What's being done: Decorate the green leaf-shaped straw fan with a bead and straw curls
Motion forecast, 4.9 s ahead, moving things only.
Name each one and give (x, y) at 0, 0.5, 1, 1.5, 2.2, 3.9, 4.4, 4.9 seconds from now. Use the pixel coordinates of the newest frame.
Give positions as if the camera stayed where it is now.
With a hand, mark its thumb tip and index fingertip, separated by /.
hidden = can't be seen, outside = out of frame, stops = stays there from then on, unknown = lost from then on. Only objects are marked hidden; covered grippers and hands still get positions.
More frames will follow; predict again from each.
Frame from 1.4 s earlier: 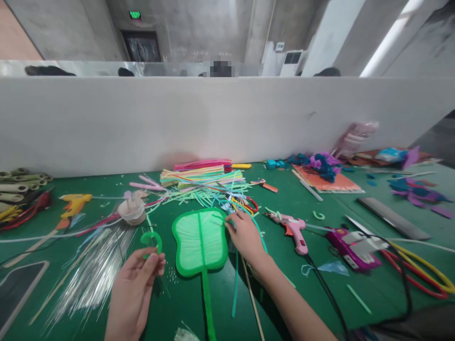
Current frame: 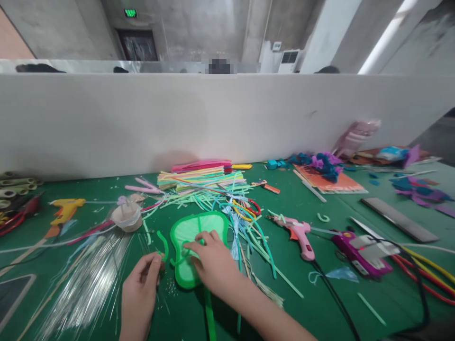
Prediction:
tightly curled green straw piece: (178, 259) (204, 226) (204, 219) (203, 224) (209, 219) (208, 224) stops
right hand: (195, 257)/(186, 249) (211, 224)/(208, 221) (214, 221)/(205, 218) (209, 224)/(209, 223) (212, 217)/(213, 221) (208, 163)/(204, 158) (203, 174)/(202, 166) (213, 229)/(213, 223)

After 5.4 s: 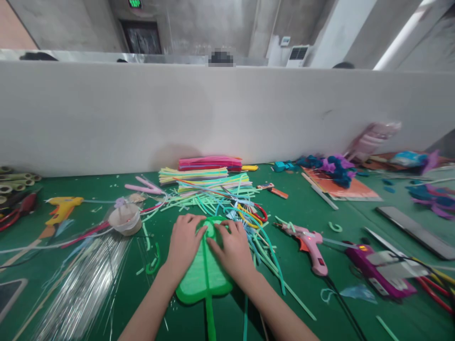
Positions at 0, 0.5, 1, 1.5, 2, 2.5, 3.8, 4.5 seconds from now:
right hand: (210, 237)/(213, 225) (215, 235)/(212, 226) (218, 233)/(213, 232) (219, 233)/(214, 233) stops

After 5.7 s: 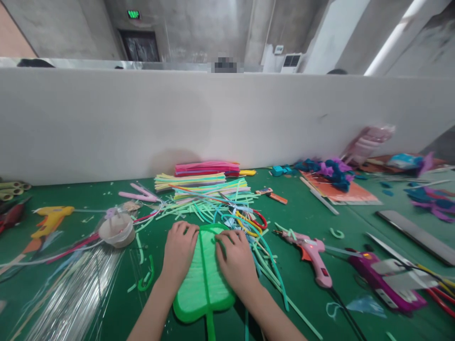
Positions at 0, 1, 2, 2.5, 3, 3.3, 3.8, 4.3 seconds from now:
tightly curled green straw piece: (213, 236) (213, 238) (211, 241) (212, 254) (213, 251) (212, 253) (211, 249) (213, 248)
left hand: (197, 233)/(199, 230) (198, 236)/(203, 233) (209, 232)/(209, 239) (213, 238)/(212, 244) (216, 237)/(215, 241) (216, 238)/(215, 241) (210, 231)/(209, 234) (213, 231)/(211, 234)
right hand: (219, 242)/(214, 238) (209, 243)/(216, 236) (217, 238)/(216, 235) (221, 240)/(216, 239) (220, 242)/(217, 242) (222, 240)/(219, 243) (224, 235)/(222, 234) (220, 235)/(220, 241)

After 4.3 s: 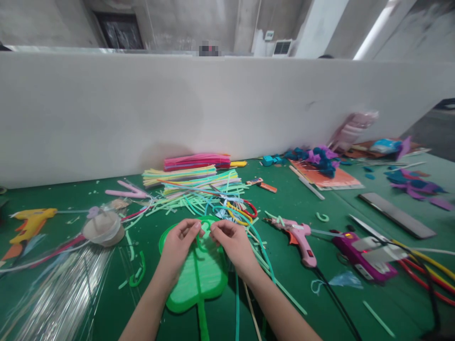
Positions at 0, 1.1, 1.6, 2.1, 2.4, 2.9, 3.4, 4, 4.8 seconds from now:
tightly curled green straw piece: (203, 240) (175, 228) (186, 233) (191, 236) (195, 231) (205, 223) (211, 229) (214, 232) (210, 230)
left hand: (201, 223)/(201, 226) (177, 218)/(177, 218) (185, 227)/(185, 225) (190, 229)/(190, 224) (193, 229)/(192, 221) (190, 228)/(190, 224) stops

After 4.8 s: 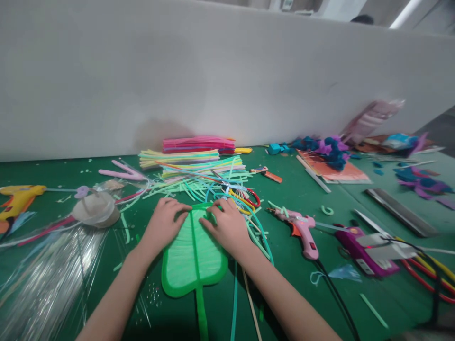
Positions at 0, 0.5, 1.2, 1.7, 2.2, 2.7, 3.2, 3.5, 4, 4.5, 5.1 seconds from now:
tightly curled green straw piece: (210, 217) (213, 215) (211, 219) (204, 251) (203, 262) (205, 266) (206, 267) (214, 267) (210, 270) stops
left hand: (188, 213)/(192, 210) (189, 214)/(191, 211) (188, 228)/(191, 223) (174, 261)/(178, 251) (190, 282)/(196, 277) (198, 274)/(200, 277) (192, 280)/(194, 280) (185, 274)/(184, 266) (184, 275)/(187, 269) (183, 268)/(189, 267) (182, 275)/(181, 273)
right hand: (202, 219)/(207, 213) (211, 221)/(208, 209) (210, 222)/(204, 213) (215, 245)/(208, 249) (210, 255)/(205, 264) (209, 271)/(208, 264) (212, 259)/(214, 264) (212, 261)/(212, 266) (208, 267)/(208, 268) (206, 266)/(204, 270) (207, 266)/(204, 270)

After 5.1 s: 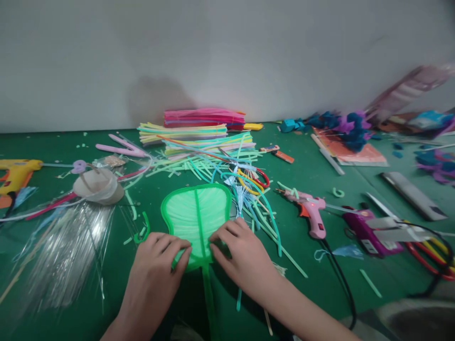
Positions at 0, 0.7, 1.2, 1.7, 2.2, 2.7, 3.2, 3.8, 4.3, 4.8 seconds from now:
tightly curled green straw piece: (217, 248) (209, 243) (217, 241) (211, 247) (207, 244) (207, 246) (209, 243) (209, 242) (212, 244) (210, 236)
left hand: (191, 250)/(190, 248) (204, 223)/(199, 205) (208, 223)/(206, 236) (212, 230)/(205, 242) (209, 230)/(205, 239) (209, 231)/(203, 241) (209, 233)/(203, 241) (209, 231)/(200, 241) (208, 230)/(196, 243) (204, 226)/(197, 236)
right hand: (215, 243)/(212, 246) (205, 225)/(203, 221) (208, 222)/(207, 220) (208, 226)/(208, 222) (203, 228)/(202, 218) (201, 230)/(205, 219) (203, 233)/(205, 221) (203, 226)/(205, 223) (207, 224)/(204, 225) (210, 216)/(207, 222)

